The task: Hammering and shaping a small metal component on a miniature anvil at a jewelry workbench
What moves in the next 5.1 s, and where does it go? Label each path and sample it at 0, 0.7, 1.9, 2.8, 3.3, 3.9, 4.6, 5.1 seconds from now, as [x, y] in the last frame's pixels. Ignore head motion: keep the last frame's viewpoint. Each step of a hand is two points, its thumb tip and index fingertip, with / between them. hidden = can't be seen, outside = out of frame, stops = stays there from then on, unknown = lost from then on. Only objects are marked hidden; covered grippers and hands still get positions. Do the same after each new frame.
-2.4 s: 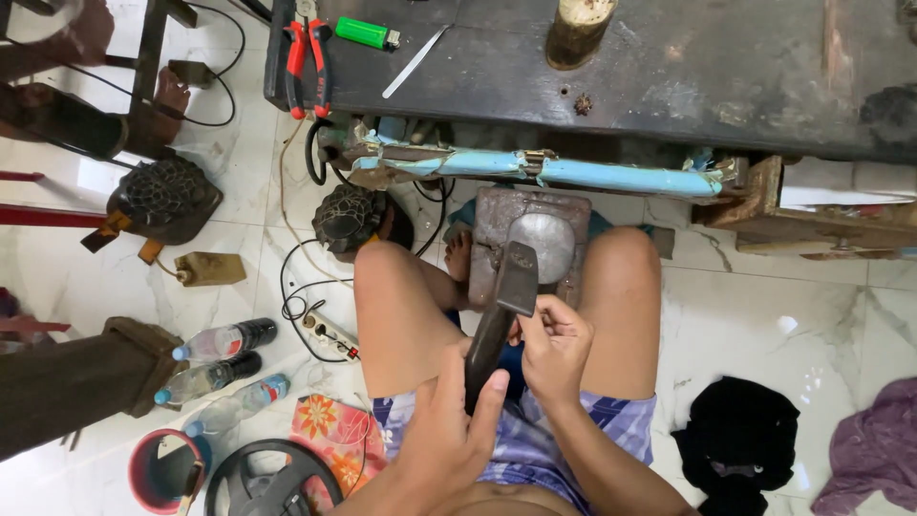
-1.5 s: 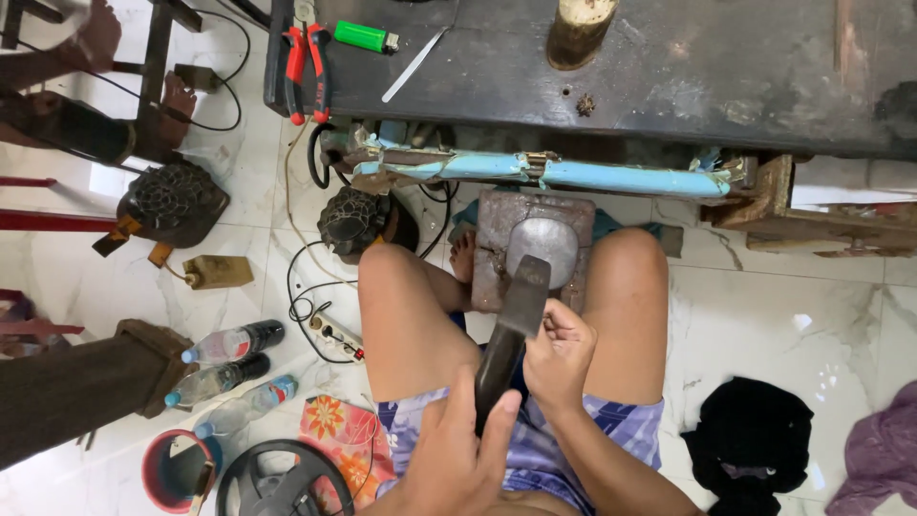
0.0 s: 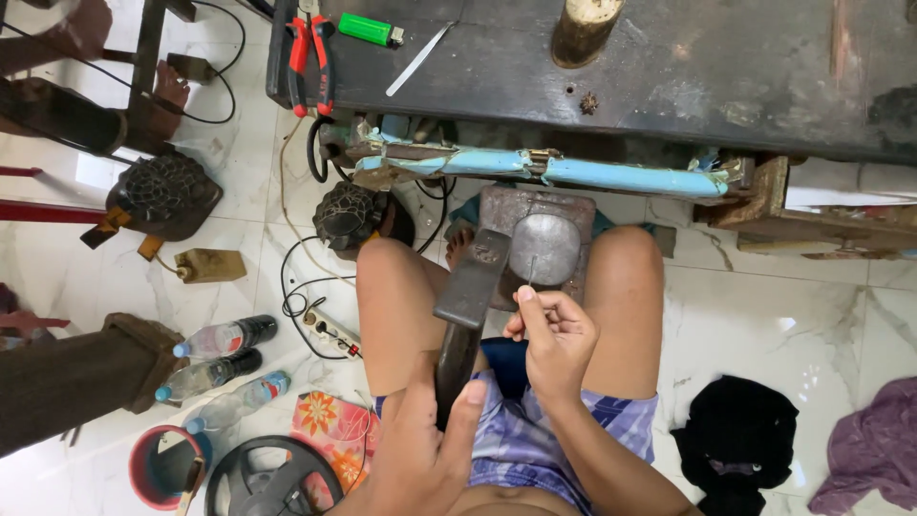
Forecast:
thin metal rod: [532, 272] [535, 271] [538, 270] [542, 272] [535, 268] [534, 290] [522, 291] [523, 288]
left hand: [474, 390]/[461, 367] [465, 362]/[450, 362] stops
right hand: [525, 289]/[516, 310] [535, 286]/[522, 301] [539, 294]/[526, 297] [539, 299]/[527, 297] [533, 288]/[542, 273] [536, 303]/[540, 259] [505, 324]/[529, 252] [504, 321]/[532, 246]

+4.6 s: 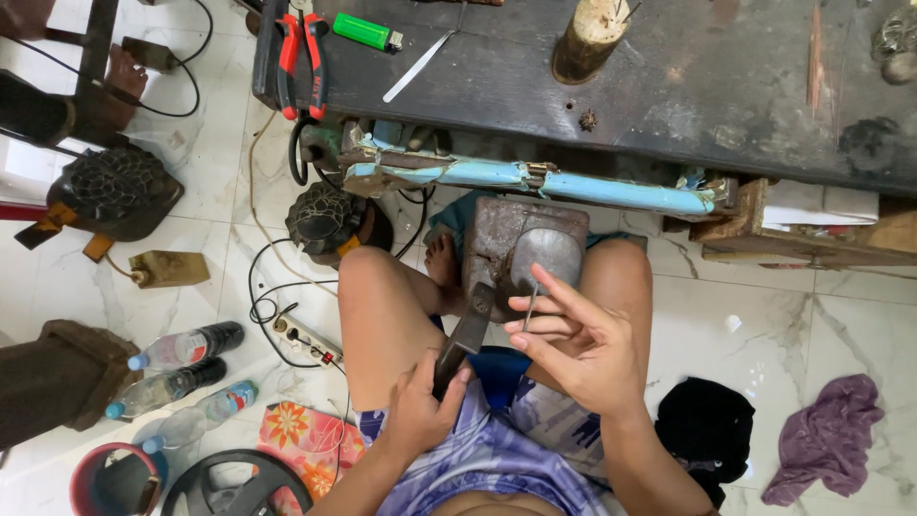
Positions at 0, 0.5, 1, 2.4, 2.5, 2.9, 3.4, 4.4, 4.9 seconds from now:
dark-handled metal hammer: [461, 341] [461, 342] [461, 343] [511, 340] [506, 341] [500, 338] [503, 338] [502, 341] [506, 373]
left hand: [463, 374]/[449, 370] [464, 374]/[448, 372] [464, 374]/[448, 371] [507, 393]/[492, 375] [504, 392]/[489, 376] [497, 391]/[483, 383] [503, 392]/[488, 395] [504, 399]/[488, 396] [509, 428]/[487, 418]
right hand: [513, 341]/[538, 270] [512, 339]/[542, 264] [512, 344]/[544, 267] [530, 332]/[533, 333] [526, 332]/[528, 328] [518, 319]/[512, 314] [519, 317]/[515, 313] [522, 316]/[515, 316] [525, 317]/[521, 322]

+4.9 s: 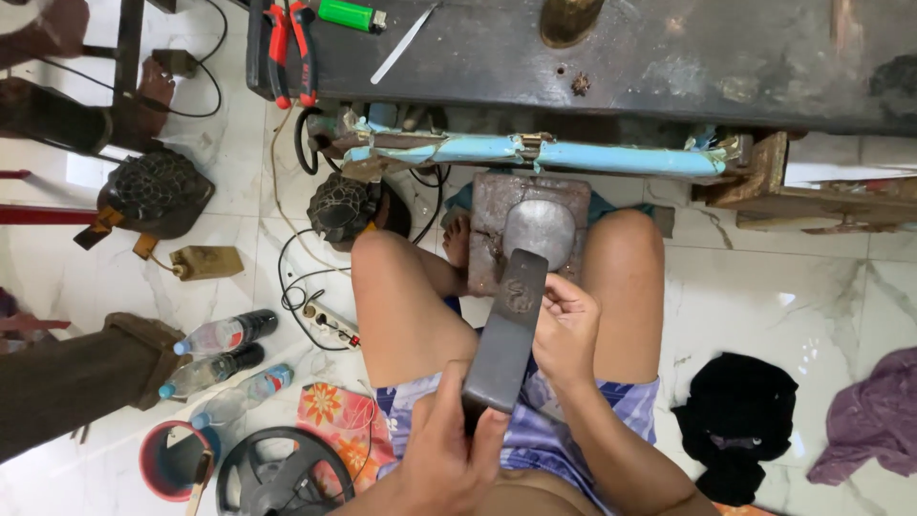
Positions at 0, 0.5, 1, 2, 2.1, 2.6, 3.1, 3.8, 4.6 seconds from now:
dark-handled metal hammer: [500, 347] [500, 322] [502, 329] [480, 323] [489, 319] [502, 319] [506, 318] [499, 316] [461, 319]
left hand: [501, 399]/[484, 391] [500, 380]/[485, 375] [500, 384]/[482, 377] [486, 380]/[469, 386] [493, 381]/[475, 386] [501, 375]/[488, 375] [502, 381]/[487, 375] [498, 371]/[483, 369] [457, 346]/[446, 346]
right hand: [522, 292]/[518, 297] [521, 295]/[516, 294] [523, 293]/[517, 290] [518, 284]/[520, 284] [519, 288]/[523, 290] [523, 300]/[526, 300] [525, 295]/[527, 299] [521, 294]/[524, 295] [539, 279]/[557, 287]

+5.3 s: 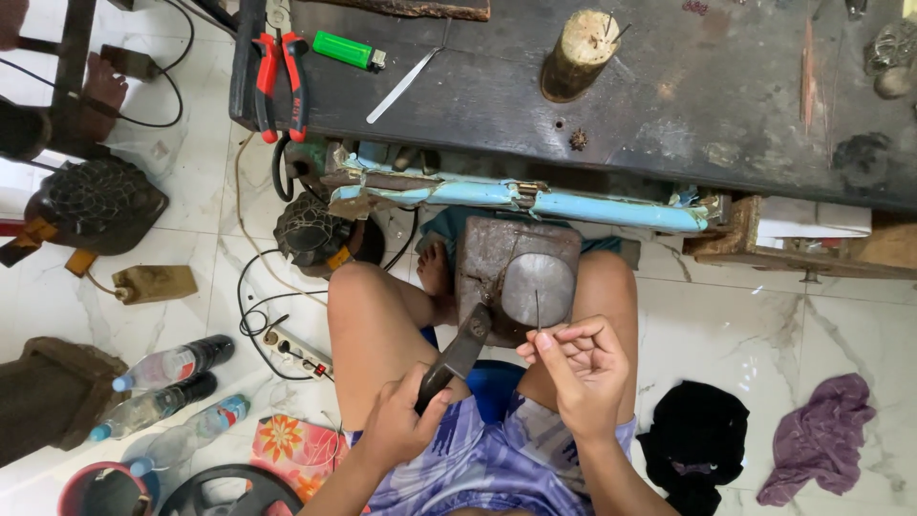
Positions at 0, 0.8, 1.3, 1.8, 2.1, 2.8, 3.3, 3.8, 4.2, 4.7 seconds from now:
dark-handled metal hammer: [450, 364] [449, 363] [449, 364] [449, 364] [449, 363] [448, 363] [448, 363] [449, 363] [497, 385] [504, 365]
left hand: [445, 393]/[433, 391] [446, 393]/[434, 390] [446, 393]/[433, 391] [446, 393]/[432, 393] [446, 392]/[432, 393] [445, 392]/[433, 391] [445, 393]/[433, 390] [448, 400]/[436, 404] [494, 447]/[480, 435] [503, 433]/[484, 435]
right hand: [541, 339]/[560, 345] [542, 340]/[562, 348] [550, 340]/[563, 345] [550, 338]/[567, 336] [550, 339]/[564, 337] [551, 338]/[565, 337] [550, 338]/[563, 338] [533, 332]/[557, 342] [519, 346]/[544, 355] [521, 347]/[544, 357]

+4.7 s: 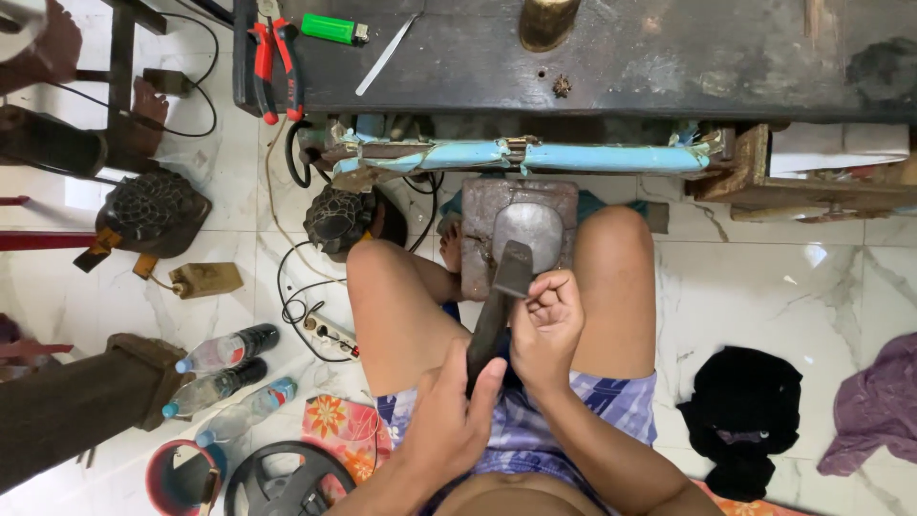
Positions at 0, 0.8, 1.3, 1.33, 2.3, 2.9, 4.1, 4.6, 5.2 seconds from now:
dark-handled metal hammer: [496, 311] [498, 338] [496, 321] [496, 320] [450, 331] [452, 320] [443, 318] stops
wooden drawer with papers: [827, 173] [827, 173] [827, 173] [827, 173] [827, 173] [841, 172] [837, 198] stops
left hand: [496, 373]/[481, 379] [497, 397]/[481, 384] [497, 380]/[483, 382] [496, 384]/[482, 385] [462, 371]/[457, 363] [460, 348]/[447, 359] [455, 347]/[446, 333] stops
right hand: [514, 295]/[536, 302] [514, 297]/[538, 302] [520, 303]/[539, 302] [520, 304]/[539, 302] [520, 291]/[540, 283] [790, 178]/[793, 179] [763, 232]/[774, 249] [761, 224]/[770, 243] [757, 223]/[768, 241]

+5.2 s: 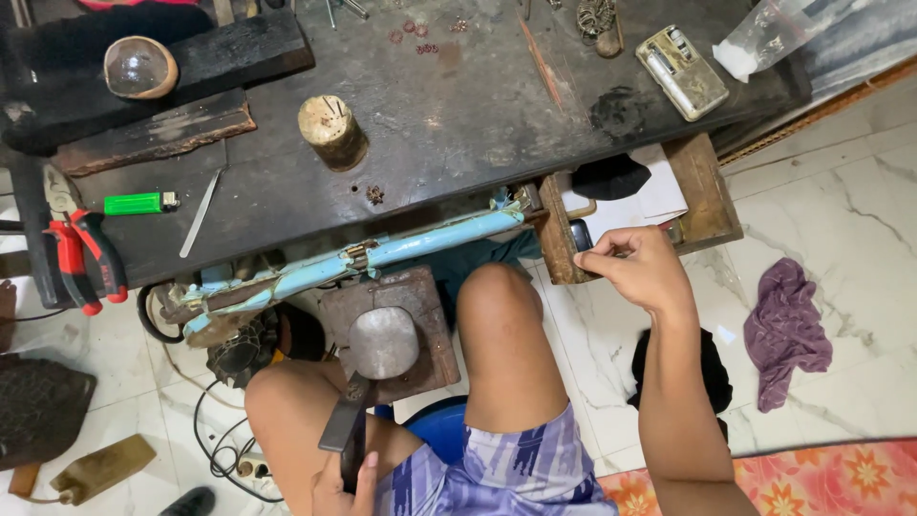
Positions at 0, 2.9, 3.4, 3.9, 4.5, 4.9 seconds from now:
dark-handled metal hammer: [351, 433] hidden hidden [351, 427] [358, 413] [359, 413]
wooden drawer with papers: [638, 208] [638, 208] [638, 208] [638, 208] [631, 209] [627, 188]
right hand: [578, 256]/[591, 269] [579, 259]/[587, 265] [576, 262]/[586, 264] [574, 264]/[581, 274] [601, 291]/[599, 289] [593, 241]/[592, 242]

